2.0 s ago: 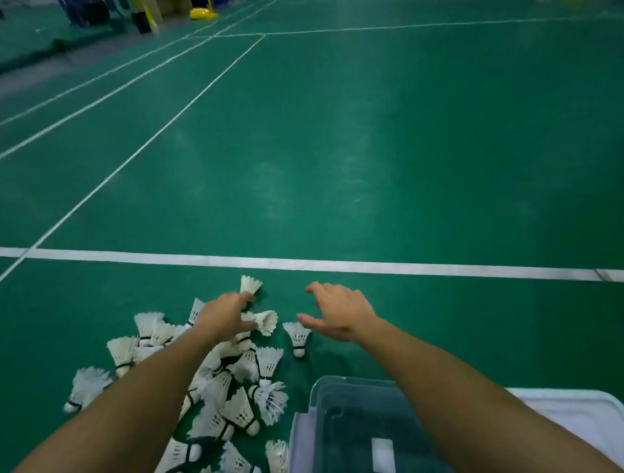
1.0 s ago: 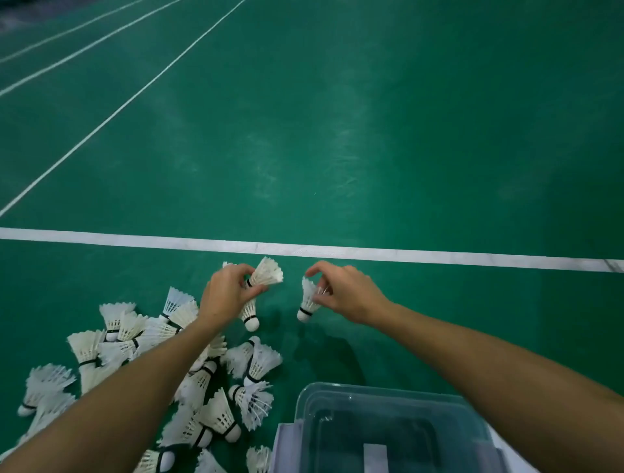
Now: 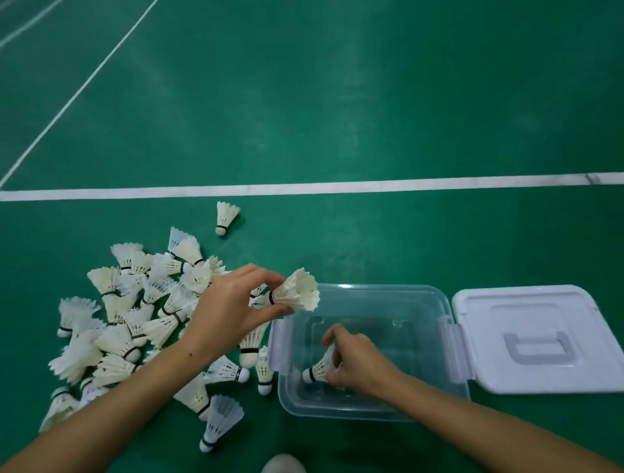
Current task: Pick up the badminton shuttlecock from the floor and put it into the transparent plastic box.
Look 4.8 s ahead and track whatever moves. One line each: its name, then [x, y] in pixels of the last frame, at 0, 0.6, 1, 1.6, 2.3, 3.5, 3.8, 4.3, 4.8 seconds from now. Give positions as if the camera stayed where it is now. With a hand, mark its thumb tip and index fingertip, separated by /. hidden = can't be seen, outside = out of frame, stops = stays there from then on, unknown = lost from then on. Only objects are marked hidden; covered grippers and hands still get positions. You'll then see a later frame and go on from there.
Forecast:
white shuttlecock with frayed feathers: [320, 368] [324, 382] stops
cream feather shuttlecock: [293, 292] [320, 287] [349, 290] [346, 368] [345, 379] stops
white feather shuttlecock: [253, 343] [270, 336] [290, 335] [282, 316] [350, 319] [374, 359] [366, 376] stops
left hand: [292, 312]/[283, 286] [320, 305]/[313, 278] [340, 309]/[333, 275] [319, 316]/[304, 312] [373, 334]/[359, 321] [353, 387]/[352, 339] [351, 393]/[351, 361] [370, 362]/[362, 321] [246, 311]/[236, 292]
right hand: [329, 374]/[325, 344] [349, 317]/[359, 283] [359, 307]/[367, 273] [355, 375]/[350, 350] [377, 337]/[382, 301] [390, 365]/[380, 320] [374, 391]/[366, 340] [373, 376]/[375, 332] [294, 285]/[292, 264]

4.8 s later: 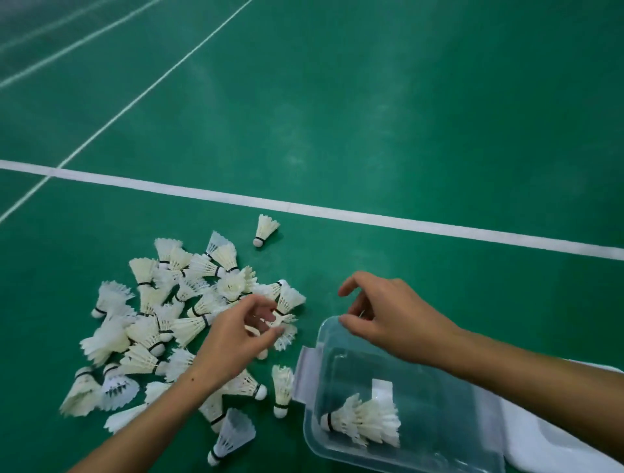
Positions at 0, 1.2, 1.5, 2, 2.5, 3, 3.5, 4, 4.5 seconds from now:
white feather shuttlecock: [289, 300] [290, 303] [297, 291] [376, 302] [361, 363] [346, 372] stops
cream feather shuttlecock: [245, 279] [249, 278] [251, 264] [318, 262] [332, 294] [348, 323] [385, 325] [405, 366] [362, 376]
white feather shuttlecock: hidden hidden [234, 292] [297, 315] [314, 346] [327, 373] [350, 363] [364, 341] [352, 326]
left hand: [285, 331]/[277, 309] [252, 281]/[258, 266] [249, 269]/[246, 269] [318, 291]/[313, 282] [333, 324]/[329, 316] [352, 352]/[347, 346] [384, 344]/[380, 339] [377, 343]/[376, 316] [360, 341]/[359, 329]
right hand: [341, 316]/[341, 294] [296, 292]/[291, 274] [304, 281]/[300, 262] [394, 306]/[400, 273] [375, 371]/[383, 368] [359, 384]/[366, 379] [404, 354]/[418, 333] [416, 389]/[422, 355] [373, 386]/[376, 359]

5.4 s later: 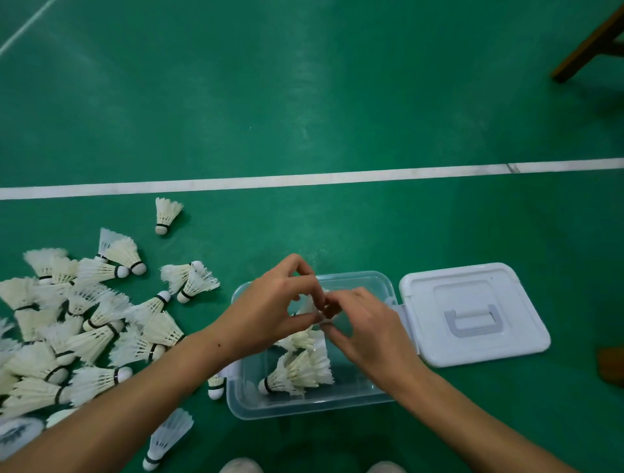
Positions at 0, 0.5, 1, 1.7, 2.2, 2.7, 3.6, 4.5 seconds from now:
white feather shuttlecock: [312, 307] [330, 323] [312, 327] stops
white shuttlecock with frayed feathers: [198, 283] [198, 283] [198, 283] [198, 283] [198, 283] [187, 281] [234, 245] [350, 318]
white feather shuttlecock: [179, 275] [179, 275] [179, 275] [179, 275] [179, 275] [169, 275] [190, 247] [271, 300]
white feather shuttlecock: [148, 309] [148, 309] [148, 309] [148, 309] [148, 309] hidden hidden [239, 311]
left hand: [325, 315]/[323, 305] [300, 340]/[311, 297] [283, 327]/[296, 301] [226, 274]/[215, 252] [154, 308]/[131, 289] [181, 272]/[163, 254] [196, 261]/[180, 228] [271, 323]/[262, 278]
right hand: [321, 331]/[322, 302] [339, 327]/[332, 294] [317, 341]/[315, 315] [278, 286]/[283, 269] [194, 269]/[197, 254] [197, 278]/[191, 260] [246, 247]/[247, 220] [357, 317]/[356, 291]

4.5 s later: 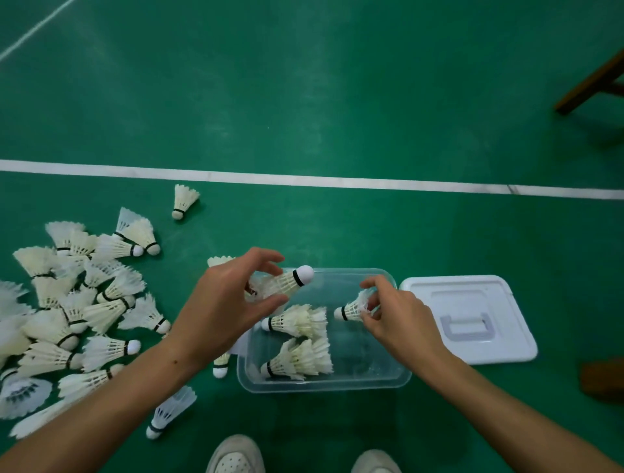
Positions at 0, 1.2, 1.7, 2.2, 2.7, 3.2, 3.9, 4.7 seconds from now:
white shuttlecock with frayed feathers: [355, 308] [326, 320] stops
white feather shuttlecock: [289, 281] [312, 304] [308, 309] [347, 297] [358, 297] [344, 303] [337, 316] [338, 318]
white feather shuttlecock: [255, 290] [280, 305] [287, 320] [292, 332] [297, 343] [292, 346] [292, 344] [362, 310]
left hand: [287, 302]/[282, 260] [307, 316]/[323, 268] [303, 314]/[339, 272] [300, 309]/[329, 277] [325, 334]/[338, 295] [327, 314]/[327, 288] [341, 316]/[340, 269] [332, 304]/[337, 288]
right hand: [361, 309]/[362, 285] [354, 295]/[347, 280] [314, 326]/[307, 276] [338, 305]/[356, 302] [360, 298]/[367, 311] [341, 306]/[349, 320] [345, 314]/[346, 295] [371, 313]/[378, 307]

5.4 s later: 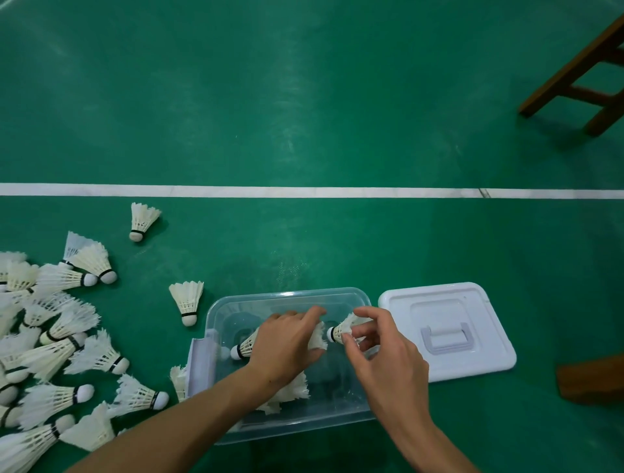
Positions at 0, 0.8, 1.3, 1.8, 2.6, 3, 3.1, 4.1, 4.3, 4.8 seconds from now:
white feather shuttlecock: [346, 331] [323, 330] [328, 338] [328, 338] [328, 338] [328, 338] [328, 338] [328, 338] hidden hidden
cream feather shuttlecock: [187, 301] [187, 301] [187, 301] [187, 301] [187, 301] [183, 315] [185, 315] [257, 292] [316, 334] [322, 361]
cream feather shuttlecock: [54, 356] [54, 356] [54, 356] [54, 356] [54, 356] [54, 356] [44, 360] [142, 280] [200, 290] [235, 290]
white feather shuttlecock: [99, 355] [99, 355] [99, 355] [99, 355] [99, 355] [99, 355] [84, 364] [164, 323] [215, 335] [250, 337]
left hand: [327, 345]/[326, 306] [321, 343]/[318, 314] [328, 340]/[321, 304] [280, 316]/[251, 280] [92, 346]/[55, 331] [76, 355]/[25, 351] [73, 356]/[11, 362] [139, 330]/[125, 312] [195, 341]/[184, 323] [231, 340]/[224, 321]
right hand: [342, 335]/[354, 314] [332, 339]/[334, 304] [357, 324]/[364, 295] [315, 312]/[315, 284] [182, 291]/[175, 260] [184, 301]/[176, 282] [186, 304]/[176, 286] [275, 296]/[273, 263] [332, 337]/[331, 307] [334, 359]/[325, 327]

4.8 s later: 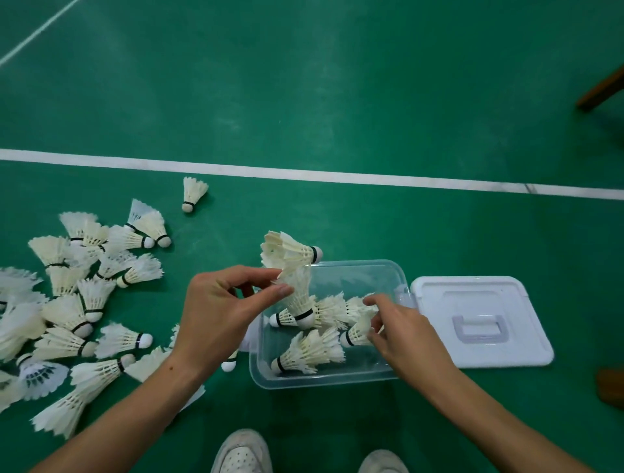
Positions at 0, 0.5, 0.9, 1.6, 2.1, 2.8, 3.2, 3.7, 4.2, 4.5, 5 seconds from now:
cream feather shuttlecock: [359, 331] [339, 346] [350, 348] [350, 348] [350, 348] [350, 348] [350, 348] [350, 348] [350, 348] hidden hidden
cream feather shuttlecock: [289, 252] [297, 261] [318, 278] [373, 300] [391, 309] [368, 328] [353, 348] [364, 349] [364, 349] hidden hidden
white feather shuttlecock: [297, 296] [302, 307] [304, 321] [319, 316] [312, 356] [301, 358] [304, 356] [326, 324] [383, 317] [408, 311] [404, 318]
left hand: [286, 292]/[279, 276] [293, 300]/[288, 285] [312, 307]/[309, 293] [338, 304]/[334, 294] [348, 338]/[372, 321] [343, 352]/[357, 329] [343, 350]/[355, 323] [350, 318]/[349, 311] [381, 304]/[383, 287] [370, 354]/[374, 326] [365, 353]/[374, 322]
right hand: [370, 330]/[363, 300] [349, 354]/[336, 316] [368, 318]/[362, 290] [375, 310]/[369, 281] [393, 318]/[392, 280] [365, 333]/[365, 302] [364, 351]/[360, 318] [360, 333]/[363, 295] [389, 326]/[391, 297] [419, 323]/[427, 294] [414, 328]/[421, 298]

